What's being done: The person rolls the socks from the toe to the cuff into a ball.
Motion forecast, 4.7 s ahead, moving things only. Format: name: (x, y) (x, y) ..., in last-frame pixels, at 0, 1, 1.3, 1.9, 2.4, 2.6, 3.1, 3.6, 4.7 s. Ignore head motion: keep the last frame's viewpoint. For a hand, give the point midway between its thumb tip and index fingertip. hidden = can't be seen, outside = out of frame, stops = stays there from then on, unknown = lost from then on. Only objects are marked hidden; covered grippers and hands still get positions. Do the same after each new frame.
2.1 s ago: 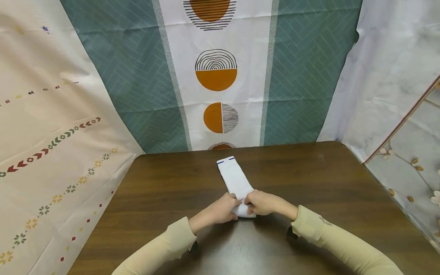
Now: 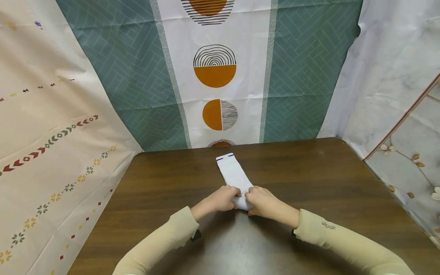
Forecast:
left hand: (236, 204) (236, 199) (235, 200) (238, 200) (237, 200) (237, 198) (236, 195) (239, 196) (241, 192)
right hand: (249, 208) (250, 202) (249, 200) (248, 199) (251, 196) (251, 195) (250, 198) (251, 196) (250, 188)

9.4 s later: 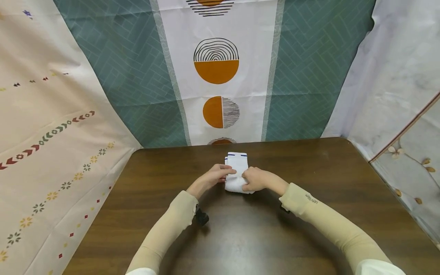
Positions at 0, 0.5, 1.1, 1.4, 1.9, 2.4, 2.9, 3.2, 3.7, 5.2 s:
right hand: (244, 187) (244, 187) (246, 190) (246, 190) (245, 184) (244, 184) (242, 181) (242, 175) (243, 183) (241, 175)

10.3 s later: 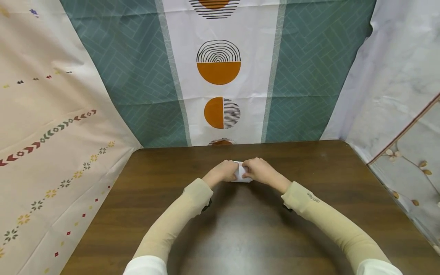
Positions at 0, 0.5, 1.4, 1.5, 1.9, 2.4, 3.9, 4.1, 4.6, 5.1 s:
left hand: (234, 175) (236, 172) (236, 167) stops
right hand: (241, 173) (242, 174) (241, 170) (241, 170) (241, 166) (240, 163) (244, 166) (244, 166) (241, 168) (238, 171)

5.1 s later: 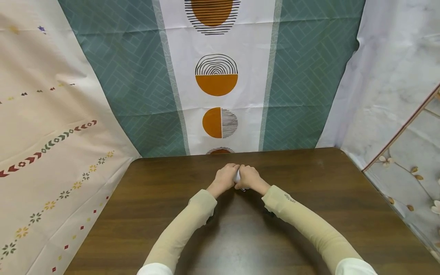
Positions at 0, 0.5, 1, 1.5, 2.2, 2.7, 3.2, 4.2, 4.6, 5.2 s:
pair of white socks with blue stripes: (239, 178) (239, 175) (242, 172) (239, 169) (231, 168) (227, 169) (233, 175) (236, 179) (235, 172) (234, 171)
left hand: (236, 175) (233, 172) (233, 172) (237, 165) (234, 164) (228, 162) (233, 165) (237, 170) (229, 168) (230, 165)
right hand: (236, 179) (238, 180) (240, 175) (235, 171) (230, 169) (233, 171) (228, 176) (230, 173) (236, 165) (241, 168)

